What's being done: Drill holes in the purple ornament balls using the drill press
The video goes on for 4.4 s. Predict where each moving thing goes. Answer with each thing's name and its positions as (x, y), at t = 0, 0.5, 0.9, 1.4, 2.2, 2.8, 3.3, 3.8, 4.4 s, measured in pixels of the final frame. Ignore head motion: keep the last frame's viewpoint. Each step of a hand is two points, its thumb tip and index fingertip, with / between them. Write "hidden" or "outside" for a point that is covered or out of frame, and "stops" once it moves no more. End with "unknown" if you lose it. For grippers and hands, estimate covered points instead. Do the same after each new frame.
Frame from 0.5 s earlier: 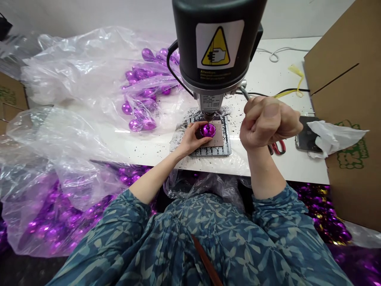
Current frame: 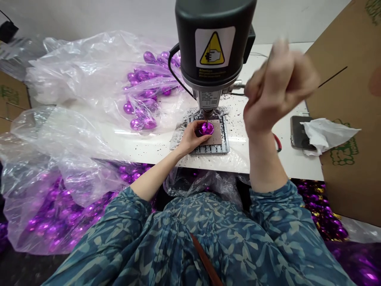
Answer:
drill press feed lever: (239, 86) (245, 74) (247, 68) (247, 67) (242, 70) (244, 75) (245, 76) (240, 84) (241, 92)
shiny purple ornament ball: (207, 128) (192, 178) hidden hidden hidden hidden hidden hidden hidden
shiny purple ornament ball: (166, 91) (166, 91) (166, 90) (173, 91) (180, 123) (200, 127) (207, 128) stops
left hand: (211, 136)/(205, 123) (195, 192)/(196, 175) (170, 97)/(173, 93) (170, 84)/(172, 88) (178, 115)/(185, 119) (202, 134)/(198, 120) (210, 135)/(205, 123) stops
right hand: (274, 47)/(257, 96) outside/(283, 28) outside/(283, 26) outside/(285, 31) outside/(286, 24) outside/(286, 26) outside/(280, 35) (286, 53)/(253, 88) (256, 104)/(254, 123)

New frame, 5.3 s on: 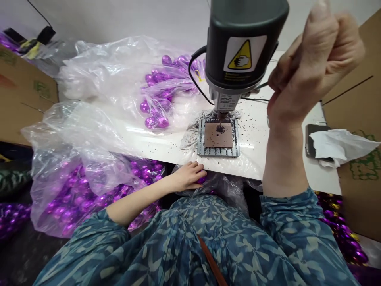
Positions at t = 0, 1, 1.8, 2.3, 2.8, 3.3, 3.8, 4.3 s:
drill press feed lever: (263, 85) (264, 81) (265, 86) (266, 86) (264, 89) (260, 96) (262, 88) (263, 84)
shiny purple ornament ball: hidden (176, 91) (213, 129) (217, 132) (219, 131) (219, 132) (218, 131) hidden
left hand: (203, 190)/(205, 178) (180, 94)/(178, 86) (214, 133)/(214, 122) (219, 139)/(218, 126) (221, 140)/(217, 126) (222, 140)/(216, 126) (222, 139)/(215, 125) (199, 195)/(208, 187)
right hand: (321, 10)/(298, 63) (328, 8)/(290, 70) (325, 21)/(294, 73) (325, 26)/(292, 78) (322, 49)/(279, 90) (285, 105)/(273, 124) (309, 43)/(286, 94) (311, 19)/(291, 53)

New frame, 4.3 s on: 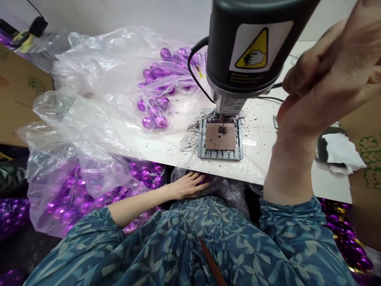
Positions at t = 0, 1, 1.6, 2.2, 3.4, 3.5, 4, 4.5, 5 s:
drill press feed lever: (277, 85) (279, 83) (281, 88) (286, 90) (274, 97) (273, 98) (270, 104) (277, 86) (277, 84)
shiny purple ornament ball: hidden hidden (211, 132) (220, 131) (222, 134) (222, 133) (222, 134) (208, 184) hidden
right hand: outside/(319, 45) (377, 2)/(317, 91) unknown

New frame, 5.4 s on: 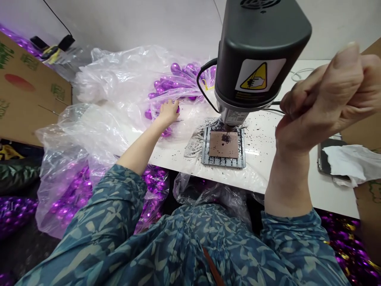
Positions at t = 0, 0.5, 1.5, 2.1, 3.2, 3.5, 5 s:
drill press feed lever: (276, 103) (275, 105) (278, 110) (280, 111) (269, 117) (277, 113) (279, 97)
shiny purple ornament ball: (176, 110) (200, 129) (218, 139) (227, 143) (226, 143) (224, 144) hidden
left hand: (181, 116)/(179, 106) (196, 124)/(202, 124) (218, 142)/(214, 132) (227, 151)/(223, 136) (227, 150)/(222, 135) (224, 149)/(218, 136) (191, 88)/(193, 95)
right hand: (353, 46)/(311, 105) (352, 56)/(307, 103) (347, 71)/(299, 102) (379, 59)/(305, 109) (277, 137)/(275, 150) (341, 69)/(303, 103) (353, 26)/(315, 98)

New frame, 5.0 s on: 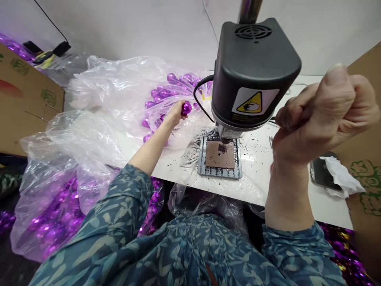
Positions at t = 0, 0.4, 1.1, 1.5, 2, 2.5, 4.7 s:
drill press feed lever: (273, 118) (272, 122) (276, 132) (273, 130) (270, 133) (266, 133) (271, 123)
shiny purple ornament ball: (186, 107) (190, 135) (214, 148) (219, 151) (220, 151) (220, 152) hidden
left hand: (188, 97)/(190, 104) (185, 121)/(196, 129) (217, 154)/(215, 141) (222, 159)/(220, 144) stops
right hand: (337, 64)/(306, 121) (340, 67)/(301, 116) (348, 97)/(309, 123) (340, 84)/(304, 124) (327, 129)/(283, 143) (290, 146)/(280, 159) (340, 83)/(301, 131)

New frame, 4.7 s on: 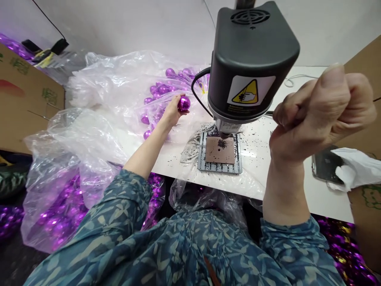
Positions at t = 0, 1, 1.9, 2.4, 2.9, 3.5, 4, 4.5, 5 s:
drill press feed lever: (270, 114) (274, 126) (267, 124) (263, 125) (269, 122) (270, 112) (271, 111) (268, 120) (272, 124)
shiny purple ornament ball: hidden (218, 145) (221, 147) (221, 147) (206, 185) hidden hidden hidden hidden
shiny purple ornament ball: hidden hidden hidden hidden hidden hidden (187, 108) (209, 138) (218, 145)
right hand: (341, 66)/(301, 122) (364, 90)/(304, 122) (295, 131)/(281, 150) (275, 146)/(275, 159) (342, 69)/(309, 107) (334, 70)/(301, 122) (338, 68)/(309, 129) (328, 91)/(295, 129) (354, 102)/(301, 126)

